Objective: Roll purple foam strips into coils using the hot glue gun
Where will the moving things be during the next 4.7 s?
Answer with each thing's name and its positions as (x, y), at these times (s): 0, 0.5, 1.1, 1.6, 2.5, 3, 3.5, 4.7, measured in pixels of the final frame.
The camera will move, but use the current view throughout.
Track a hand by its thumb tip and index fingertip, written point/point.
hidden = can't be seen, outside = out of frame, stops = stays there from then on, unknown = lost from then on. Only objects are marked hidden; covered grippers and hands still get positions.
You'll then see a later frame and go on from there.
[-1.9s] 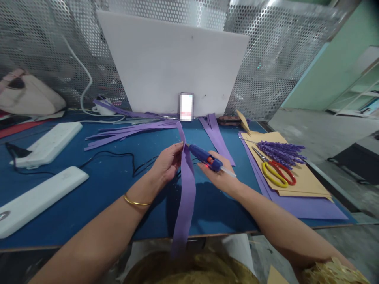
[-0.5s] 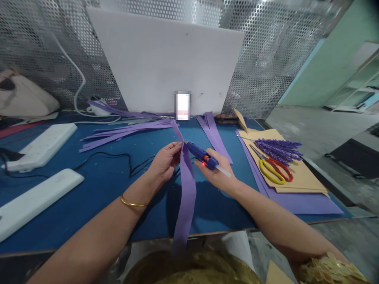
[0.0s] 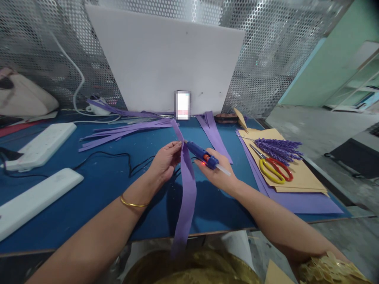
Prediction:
left hand: (186, 143)/(182, 145) (186, 142)/(182, 145) (186, 142)/(180, 145) (184, 141)/(179, 144) (183, 140)/(179, 143) (181, 138)/(176, 141) (179, 137)/(175, 140) (176, 135)/(172, 139)

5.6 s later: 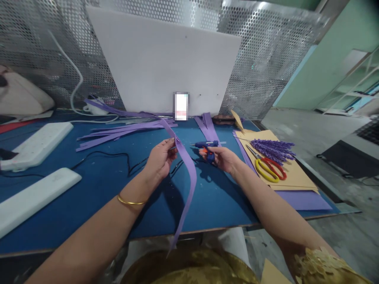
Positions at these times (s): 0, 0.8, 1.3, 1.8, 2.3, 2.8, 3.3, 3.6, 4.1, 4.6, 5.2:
long purple foam strip: (189, 162) (198, 144) (199, 149) (198, 148) (197, 155) (198, 156) (193, 154) (193, 154) (196, 153) (193, 154) (198, 157)
left hand: (179, 138)/(175, 142) (180, 138)/(174, 141) (193, 148)/(189, 149) (188, 145)/(180, 141) (194, 156)/(194, 156) (196, 157)/(197, 157) (183, 140)/(180, 135) (181, 137)/(183, 147) (190, 147)/(191, 147) (176, 137)/(178, 152) (195, 156)/(196, 156)
right hand: (206, 150)/(204, 149) (212, 138)/(210, 146) (199, 156)/(209, 152) (205, 149)/(211, 153) (202, 153)/(209, 158) (203, 152)/(209, 159) (204, 151)/(209, 158) (204, 151)/(208, 157) (204, 151)/(208, 157) (204, 152)/(208, 158) (201, 155)/(205, 161)

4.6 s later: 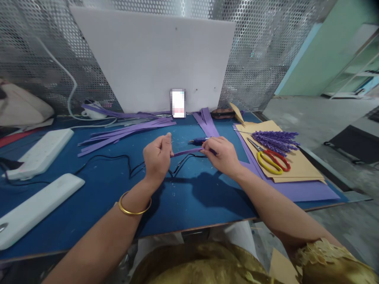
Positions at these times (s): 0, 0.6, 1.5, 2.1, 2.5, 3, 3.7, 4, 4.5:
left hand: (172, 136)/(175, 151) (193, 154)/(195, 153) (192, 153)/(194, 154) (193, 154)/(195, 156) (190, 152)/(193, 153) (163, 131)/(166, 148) (186, 147)/(188, 150) (183, 144)/(183, 152) (164, 134)/(166, 148)
right hand: (202, 148)/(207, 155) (199, 152)/(204, 158) (199, 152)/(200, 157) (198, 154)/(200, 158) (201, 150)/(203, 154) (206, 144)/(208, 148) (203, 147)/(205, 151) (201, 149)/(204, 153) (206, 144)/(210, 148)

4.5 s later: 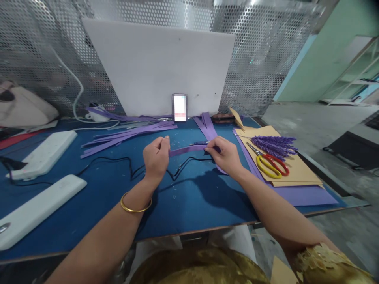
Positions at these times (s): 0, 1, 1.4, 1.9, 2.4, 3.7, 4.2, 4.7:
long purple foam strip: (192, 148) (193, 150) (194, 152) (192, 150) (196, 150) (197, 157) (197, 158) (196, 152)
left hand: (167, 137)/(168, 151) (178, 140)/(179, 143) (185, 148)/(185, 153) (175, 138)/(174, 149) (188, 150)/(188, 152) (194, 158)/(195, 160) (193, 158)/(195, 159) (189, 153)/(190, 155)
right hand: (207, 147)/(210, 151) (206, 150)/(208, 154) (203, 151)/(206, 156) (205, 150)/(207, 155) (204, 150)/(207, 155) (200, 156)/(201, 162) (199, 157)/(201, 162) (204, 151)/(205, 156)

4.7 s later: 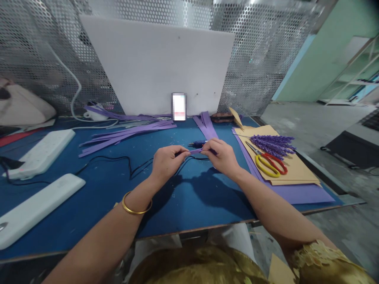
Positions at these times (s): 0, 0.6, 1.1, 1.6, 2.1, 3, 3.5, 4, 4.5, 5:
left hand: (188, 152)/(190, 154) (190, 153)/(190, 154) (192, 155)/(191, 157) (194, 157)/(194, 161) (180, 138)/(180, 148) (163, 128)/(190, 132) (181, 141)/(181, 141) (184, 148)/(186, 150) (180, 146)/(179, 153) (181, 142)/(178, 147)
right hand: (203, 150)/(204, 155) (203, 150)/(205, 154) (200, 153)/(202, 158) (197, 158)/(199, 162) (203, 151)/(205, 154) (205, 149)/(207, 151) (204, 148)/(206, 152) (203, 149)/(205, 153) (201, 152)/(202, 157) (204, 149)/(206, 154)

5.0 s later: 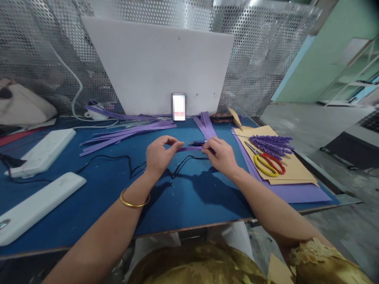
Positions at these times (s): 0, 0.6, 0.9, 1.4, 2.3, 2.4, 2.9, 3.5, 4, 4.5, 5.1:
long purple foam strip: (193, 148) (194, 151) (195, 154) (195, 157) (197, 156) (198, 155) (199, 143) (193, 145) (193, 146) (196, 147) (198, 142)
left hand: (181, 141)/(178, 147) (189, 154)/(190, 154) (191, 154)/(193, 155) (193, 156)/(194, 160) (192, 157)/(189, 165) (190, 156)/(186, 164) (175, 140)/(171, 147) (166, 137)/(169, 144) (168, 143)/(170, 146) (168, 148)/(171, 151) (156, 143)/(161, 146)
right hand: (204, 148)/(206, 153) (201, 151)/(202, 157) (200, 152)/(200, 158) (198, 155)/(199, 161) (201, 154)/(203, 156) (203, 152)/(206, 154) (210, 143)/(213, 146) (204, 143)/(209, 149) (203, 146)/(208, 151) (207, 145)/(209, 150) (209, 142)/(211, 147)

